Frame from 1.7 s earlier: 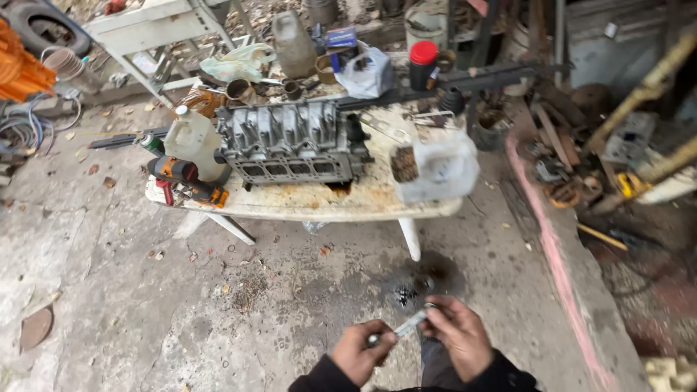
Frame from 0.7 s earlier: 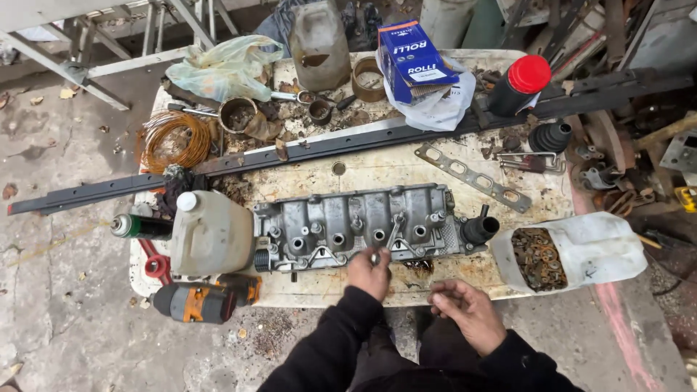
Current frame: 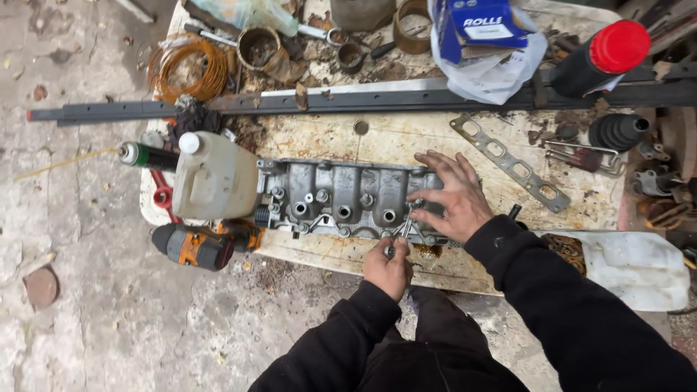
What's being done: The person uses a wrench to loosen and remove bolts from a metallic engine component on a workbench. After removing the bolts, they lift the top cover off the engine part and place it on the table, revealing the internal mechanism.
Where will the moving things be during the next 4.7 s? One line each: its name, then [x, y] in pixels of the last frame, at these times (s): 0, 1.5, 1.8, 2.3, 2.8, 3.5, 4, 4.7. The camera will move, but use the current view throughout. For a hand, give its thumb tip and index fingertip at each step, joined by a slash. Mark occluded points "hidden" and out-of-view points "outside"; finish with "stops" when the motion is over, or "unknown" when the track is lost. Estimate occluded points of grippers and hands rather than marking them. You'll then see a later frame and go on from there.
silver combination wrench: [407, 223] [406, 230] [405, 232] [399, 230] [411, 235] [422, 223] [428, 225] [359, 232]
darker steel ring wrench: [390, 252] [395, 275] [397, 275] [395, 272] [422, 281] [456, 307] [457, 268] hidden
left hand: [405, 239]/[407, 250] [394, 286]/[393, 261] [396, 283]/[403, 282] [392, 281]/[398, 296] [429, 288]/[437, 300] [445, 261]/[452, 254] [453, 249]/[457, 244] [356, 267]/[364, 256]
right hand: [412, 218]/[414, 203] [409, 211]/[411, 202] [408, 210]/[409, 197] [400, 210]/[403, 193] [400, 210]/[407, 180] [412, 225]/[432, 214] [419, 212]/[430, 209] [363, 221]/[363, 222]

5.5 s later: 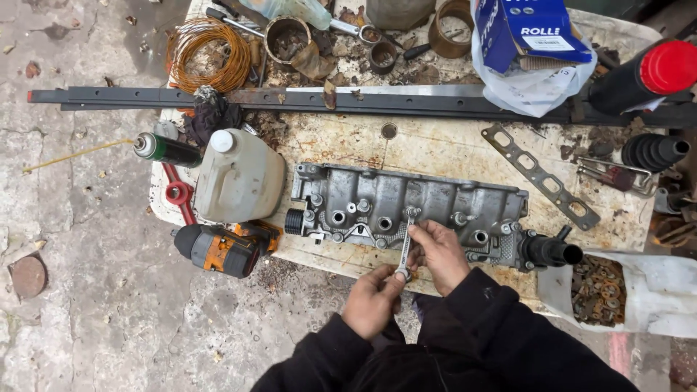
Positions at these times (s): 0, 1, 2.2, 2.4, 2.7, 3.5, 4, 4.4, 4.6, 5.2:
silver combination wrench: [406, 245] [407, 246] [412, 240] [413, 240] [416, 244] [421, 226] [426, 223] [477, 221] [478, 217] [476, 213]
darker steel ring wrench: hidden [392, 305] [399, 306] [403, 302] [416, 291] [393, 255] [379, 231] [407, 201] [406, 197] [417, 199]
left hand: [402, 277]/[408, 277] [399, 281]/[412, 290] [404, 287]/[417, 302] [409, 287]/[415, 308] [421, 292]/[428, 312] [474, 282]/[480, 281] [390, 240]/[376, 221] [413, 214]/[412, 200] [419, 217]/[414, 192] [428, 212]/[416, 198]
right hand: [413, 226]/[411, 235] [411, 227]/[411, 237] [462, 224]/[489, 176] [463, 221]/[492, 177] [465, 218]/[494, 179] [432, 246]/[438, 219] [428, 231]/[430, 217] [464, 224]/[484, 206] [455, 220]/[481, 209] [459, 224]/[472, 207]

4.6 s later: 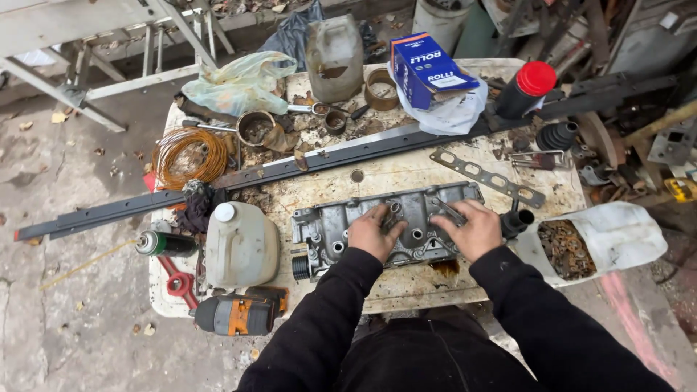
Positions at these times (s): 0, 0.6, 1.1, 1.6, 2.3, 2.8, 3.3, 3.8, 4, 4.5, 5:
darker steel ring wrench: [389, 215] [398, 216] [397, 215] [393, 216] [394, 212] [400, 216] stops
left hand: [405, 227]/[394, 210] [410, 223]/[397, 216] [407, 223]/[391, 220] [406, 223]/[392, 224] [415, 223]/[391, 219] [412, 220]/[394, 223] [413, 220]/[397, 218] [417, 224]/[395, 218] stops
right hand: [434, 221]/[450, 207] [438, 221]/[442, 206] [444, 218]/[445, 208] [439, 225]/[450, 208] [441, 221]/[452, 208] [447, 224]/[449, 210] [447, 218]/[454, 209] [447, 228]/[453, 210] [442, 220]/[449, 209] [451, 213]/[448, 209] [443, 222]/[456, 212]

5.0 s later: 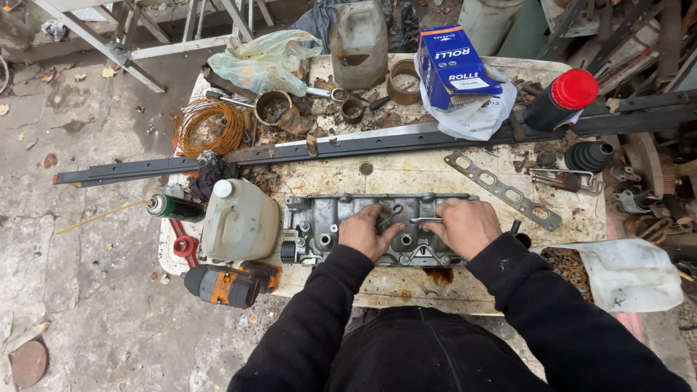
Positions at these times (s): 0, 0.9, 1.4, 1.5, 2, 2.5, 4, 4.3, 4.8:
silver combination wrench: [428, 220] [429, 224] [431, 225] [430, 223] [424, 224] [530, 180] [478, 179] stops
darker steel ring wrench: [390, 215] [392, 212] [398, 206] [399, 204] [371, 194] [413, 151] hidden hidden hidden
long steel bolt: hidden hidden hidden hidden hidden [501, 178] [505, 203] stops
left hand: [398, 226]/[380, 221] [399, 227]/[382, 219] [408, 212]/[389, 213] [404, 208]/[389, 208] [381, 196]/[368, 189] [436, 153]/[423, 148] [493, 160]/[483, 151] [488, 139]/[483, 134] [340, 240]/[338, 226]
right hand: [429, 230]/[445, 221] [437, 227]/[435, 216] [435, 233]/[441, 222] [432, 231]/[445, 220] [433, 231]/[440, 224] [567, 165]/[575, 161] [547, 178]/[546, 178] [532, 155]/[543, 156] [471, 240]/[478, 229]

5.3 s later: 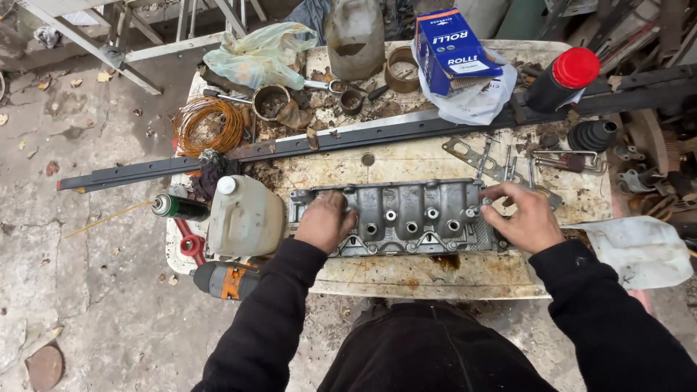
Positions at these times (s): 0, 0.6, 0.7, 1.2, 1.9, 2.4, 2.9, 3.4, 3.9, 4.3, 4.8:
bunch of steel bolts: hidden hidden hidden [447, 251] [451, 250] [453, 250] [473, 272] [516, 211] [541, 178] [532, 158] [532, 171]
left hand: [354, 212]/[340, 208] [312, 225]/[304, 218] [310, 222]/[302, 215] [319, 246]/[318, 247] [335, 242]/[341, 245] [373, 255]/[374, 243] [447, 274]/[445, 255] [557, 271]/[587, 257] [451, 268]/[450, 246] [381, 289]/[374, 274] [295, 224]/[290, 222]
right hand: [484, 209]/[490, 201] [445, 257]/[459, 247] [447, 255]/[458, 245] [448, 247]/[442, 245] [404, 254]/[418, 247] [448, 235]/[439, 242] [486, 236]/[462, 252] [540, 238]/[521, 237] [540, 183]/[543, 173] [525, 162]/[547, 150] [488, 198]/[507, 167]

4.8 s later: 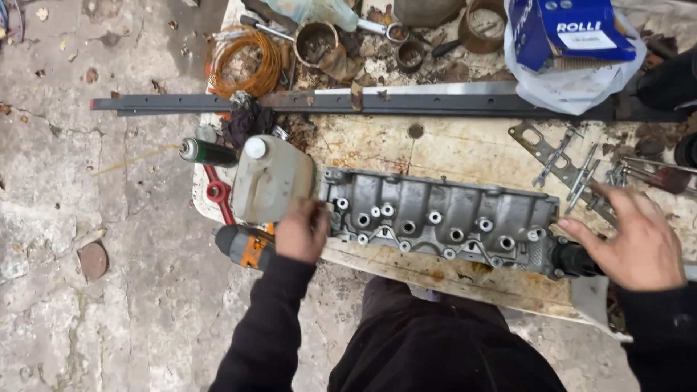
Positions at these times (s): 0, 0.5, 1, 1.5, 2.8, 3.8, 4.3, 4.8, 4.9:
cast aluminium engine cover: [438, 216] [438, 216] [438, 216] [438, 216] [442, 219] [441, 199] [454, 140] [469, 118] [468, 120]
left hand: [326, 211]/[321, 205] [370, 234]/[359, 225] [558, 242]/[551, 216] [384, 253]/[375, 238] [349, 180]/[341, 167] [345, 155]/[337, 145] [348, 95]/[339, 87] [378, 81]/[370, 69] [382, 90]/[375, 77]
right hand: [562, 226]/[599, 191] [449, 269]/[460, 229] [569, 248]/[560, 242] [621, 163]/[638, 172] [535, 202]/[537, 197] [545, 171]/[550, 167] [572, 104]/[577, 100] [575, 95]/[575, 94] [567, 98]/[567, 94]

